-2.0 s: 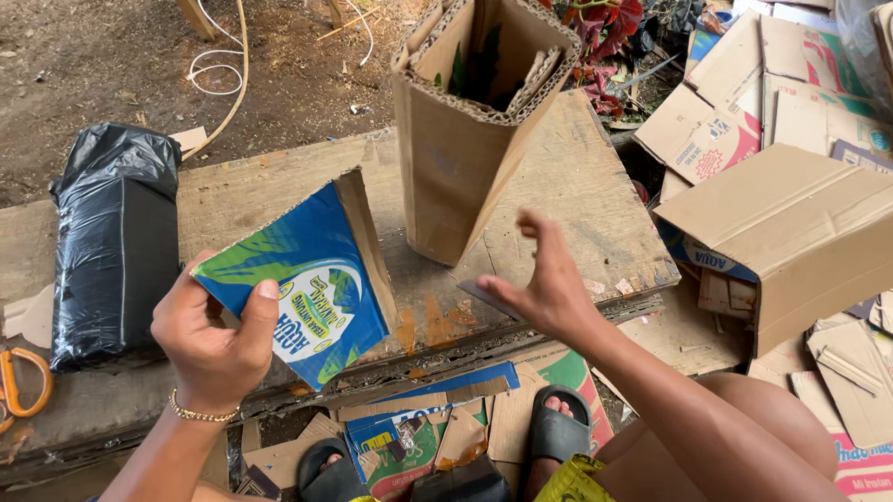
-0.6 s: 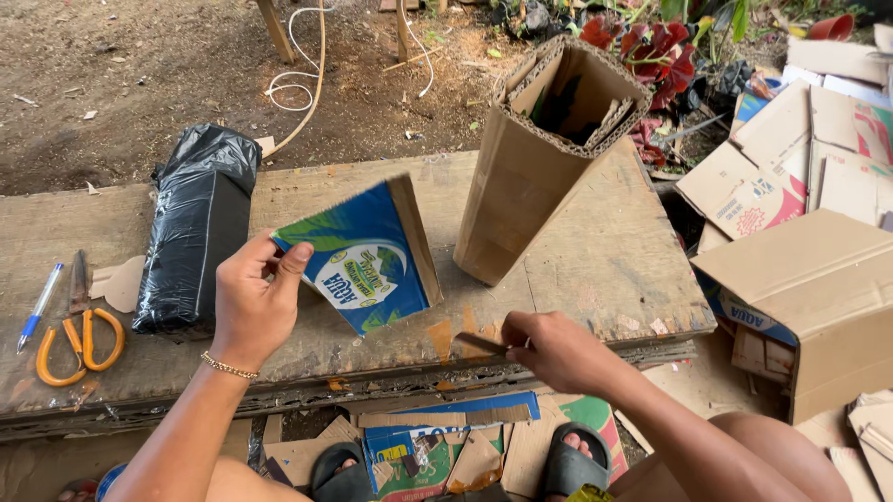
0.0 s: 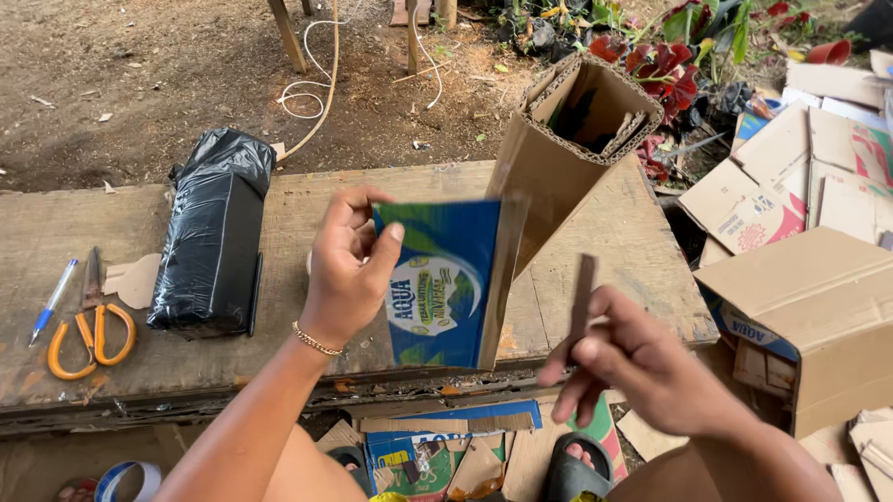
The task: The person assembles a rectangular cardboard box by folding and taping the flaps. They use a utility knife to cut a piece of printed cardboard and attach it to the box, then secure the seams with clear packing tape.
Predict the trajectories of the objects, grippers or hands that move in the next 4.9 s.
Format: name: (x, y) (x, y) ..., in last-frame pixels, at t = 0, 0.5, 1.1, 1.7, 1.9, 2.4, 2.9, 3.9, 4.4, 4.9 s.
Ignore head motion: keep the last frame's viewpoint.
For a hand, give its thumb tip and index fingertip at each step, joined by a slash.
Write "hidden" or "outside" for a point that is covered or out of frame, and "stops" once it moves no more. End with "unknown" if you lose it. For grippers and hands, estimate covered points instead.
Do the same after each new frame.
dark utility knife blade: (582, 300) (458, 244) (431, 213) (355, 252) (455, 234) (394, 272) (397, 248) (387, 251) stops
blue and green printed cardboard piece: (444, 282) (373, 256) (375, 262) (350, 284) (381, 294) (398, 295) (389, 298) (392, 306) (395, 291) (397, 298)
left hand: (395, 233)/(388, 210) (317, 246)/(306, 242) (309, 247)/(309, 234) (331, 264)/(327, 252) (373, 300)/(361, 266) (377, 306)/(366, 312) (366, 304)/(344, 314) (385, 286)/(385, 280) (387, 287)/(384, 283) (391, 292)/(390, 290)
right hand: (585, 341)/(570, 328) (459, 301)/(461, 306) (433, 265)/(461, 286) (390, 283)/(402, 277) (443, 279)/(437, 283) (414, 313)/(433, 319) (411, 279)/(426, 302) (402, 287)/(417, 291) (402, 293)/(417, 297) (408, 290)/(425, 298)

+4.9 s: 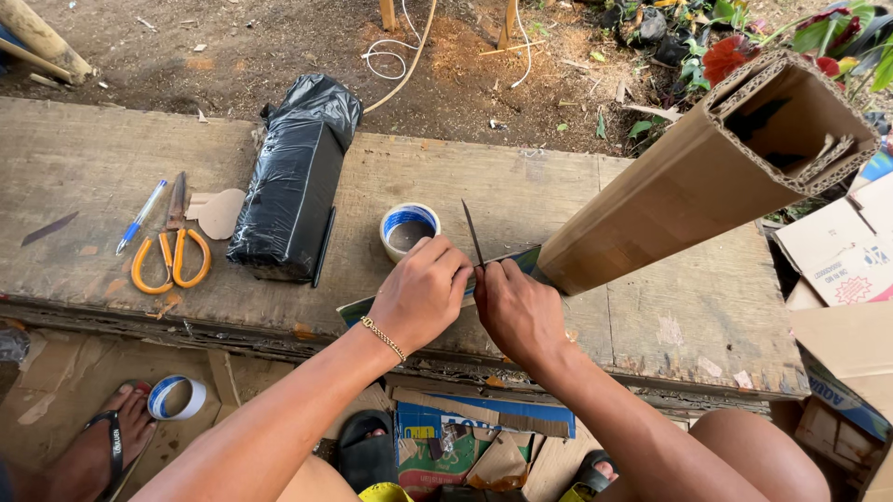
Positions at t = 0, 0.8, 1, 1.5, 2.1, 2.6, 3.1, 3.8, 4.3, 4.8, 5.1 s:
dark utility knife blade: (472, 236) (479, 277) (476, 272) (471, 255) (482, 280) (473, 258) (480, 301) (475, 330) (470, 354) (571, 340) (660, 286)
blue and green printed cardboard piece: (470, 282) (473, 276) (472, 280) (467, 271) (473, 271) (475, 263) (478, 270) (485, 274) (439, 329) (445, 350) (523, 318)
left hand: (466, 274)/(464, 272) (458, 265)/(453, 261) (468, 265)/(460, 264) (465, 254)/(457, 254) (477, 251)/(467, 250) (476, 262)/(467, 248) (478, 260)/(468, 242) (473, 282)/(460, 271) (463, 308)/(442, 274) (452, 325)/(434, 306) (470, 351)/(480, 348)
right hand: (479, 275)/(494, 286) (480, 309)/(494, 326) (491, 313)/(504, 324) (474, 295)/(483, 298) (492, 311)/(511, 327) (477, 280)/(481, 291) (488, 336)/(498, 342) (472, 309)/(482, 314) (486, 395)/(501, 402) (606, 381)/(608, 398) (632, 349)/(614, 368)

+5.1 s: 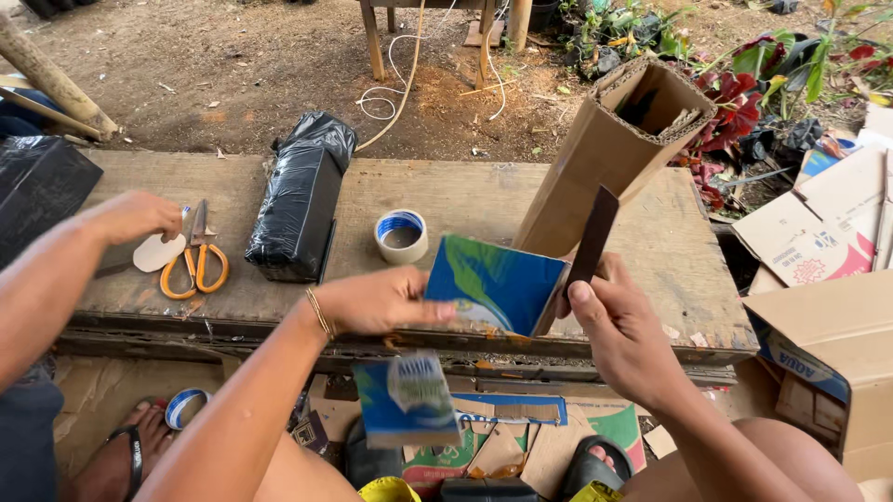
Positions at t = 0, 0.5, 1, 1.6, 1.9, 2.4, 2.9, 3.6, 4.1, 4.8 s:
dark utility knife blade: (593, 240) (549, 229) (475, 316) (505, 286) (513, 260) (488, 254) (468, 239) (478, 269) (482, 280) (473, 246)
blue and green printed cardboard piece: (495, 286) (474, 414) (469, 407) (492, 382) (453, 259) (463, 270) (458, 273) (464, 268) (479, 267) (478, 262)
cardboard offcut with AQUA logo: (406, 400) (400, 429) stops
left hand: (452, 314)/(463, 319) (451, 341)/(460, 335) (502, 450)/(507, 440) (476, 396)/(500, 388) (428, 279)/(438, 244) (449, 268)/(445, 264) (451, 275)/(443, 276) (451, 271)/(442, 271) (471, 274)/(470, 266) (470, 263)/(466, 262)
right hand: (575, 289)/(568, 314) (538, 272)/(538, 298) (494, 359)/(516, 367) (518, 330)/(529, 342) (519, 303)/(526, 321) (495, 287)/(509, 295) (476, 272)/(489, 279) (482, 304)/(493, 307) (489, 316)/(501, 322) (482, 283)/(491, 287)

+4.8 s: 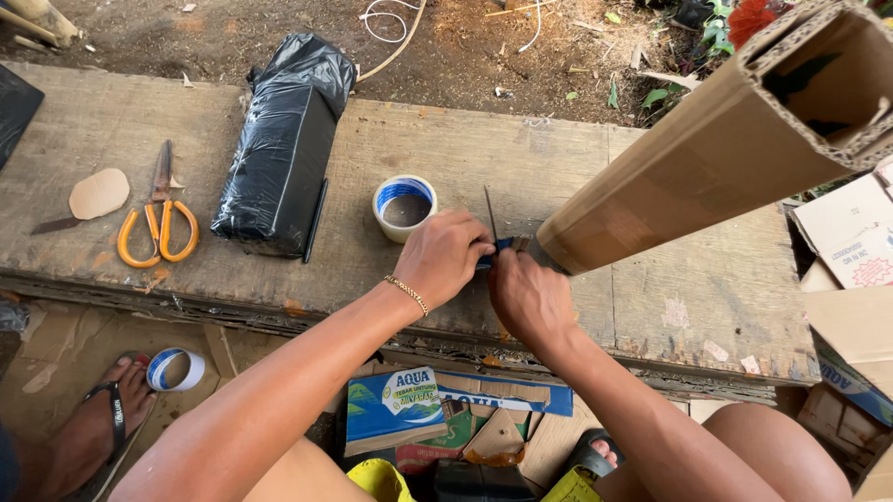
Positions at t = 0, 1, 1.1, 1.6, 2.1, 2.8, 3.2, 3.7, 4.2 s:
dark utility knife blade: (491, 220) (502, 274) (504, 276) (497, 262) (511, 271) (501, 272) stops
right hand: (498, 266)/(508, 271) (507, 319)/(524, 331) (508, 316)/(520, 328) (501, 304)/(516, 316) (525, 298)/(539, 307) (503, 294)/(516, 307) (506, 301)/(518, 314) (506, 274)/(507, 278) (510, 306)/(521, 313)

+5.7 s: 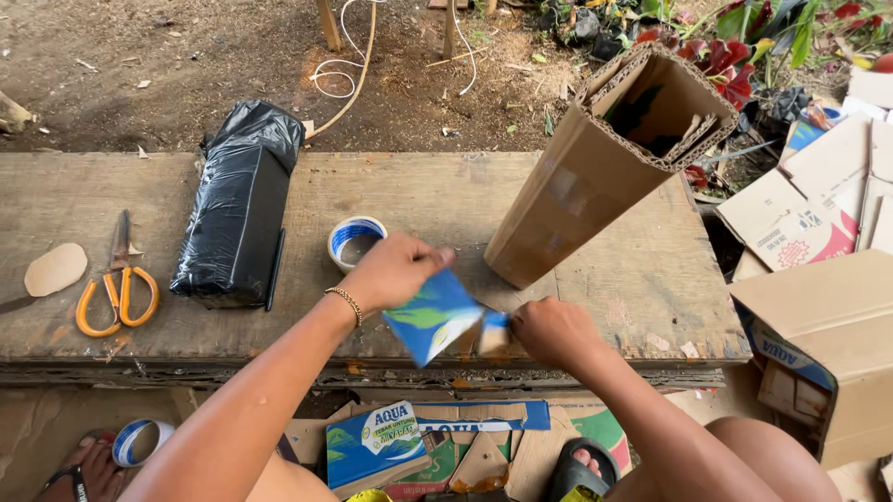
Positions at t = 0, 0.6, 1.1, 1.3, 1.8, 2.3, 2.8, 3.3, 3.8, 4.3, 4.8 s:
dark utility knife blade: (497, 312) (476, 307) (478, 308) (478, 308) (480, 309) (489, 316) (489, 290) (487, 282) (463, 280) (464, 272) (478, 272)
blue and green printed cardboard piece: (433, 317) (415, 329) (427, 272) (441, 293) (402, 265) (427, 277) (408, 251) (410, 269) (412, 279) (441, 312) (444, 304)
narrow blue and brown cardboard strip: (494, 335) (469, 389) (442, 449) stops
left hand: (451, 257)/(430, 279) (456, 279)/(430, 287) (400, 223)/(415, 246) (409, 230)/(430, 262) (393, 272)/(395, 250) (413, 282)/(414, 266) (410, 274)/(405, 262) (397, 266)/(397, 267) (400, 266)/(413, 244) (423, 297)/(434, 296) (432, 298)/(446, 265)
right hand: (514, 326)/(526, 332) (446, 342)/(458, 352) (461, 335)/(458, 317) (461, 310)/(466, 327) (498, 329)/(503, 318) (514, 334)/(527, 321) (493, 319)/(505, 318) (498, 305)/(502, 298) (486, 301)/(488, 296) (482, 299)/(475, 304) (475, 299)/(465, 318)

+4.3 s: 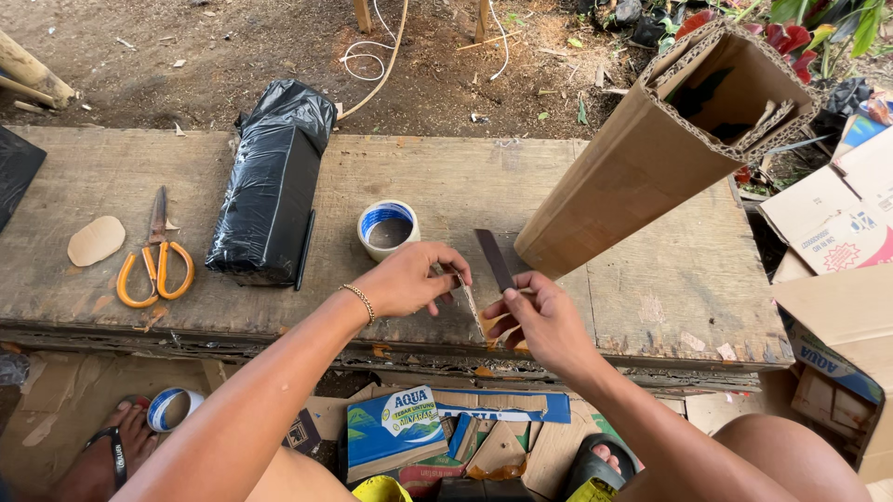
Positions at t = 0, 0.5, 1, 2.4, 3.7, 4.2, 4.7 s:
dark utility knife blade: (494, 261) (507, 261) (507, 291) (484, 240) (488, 270) (487, 245) (494, 283)
blue and green printed cardboard piece: (469, 300) (471, 292) (461, 269) (474, 279) (470, 284) (475, 283) (477, 281)
left hand: (451, 284)/(462, 284) (460, 285)/(475, 253) (457, 259)/(456, 251) (480, 268)/(479, 262) (471, 263)/(469, 259) (484, 276)/(479, 273) (484, 275)/(480, 270)
right hand: (511, 289)/(504, 293) (502, 289)/(491, 307) (514, 308)/(515, 330) (490, 279)/(504, 290) (495, 302)/(503, 318) (491, 285)/(507, 296) (499, 322)/(511, 326)

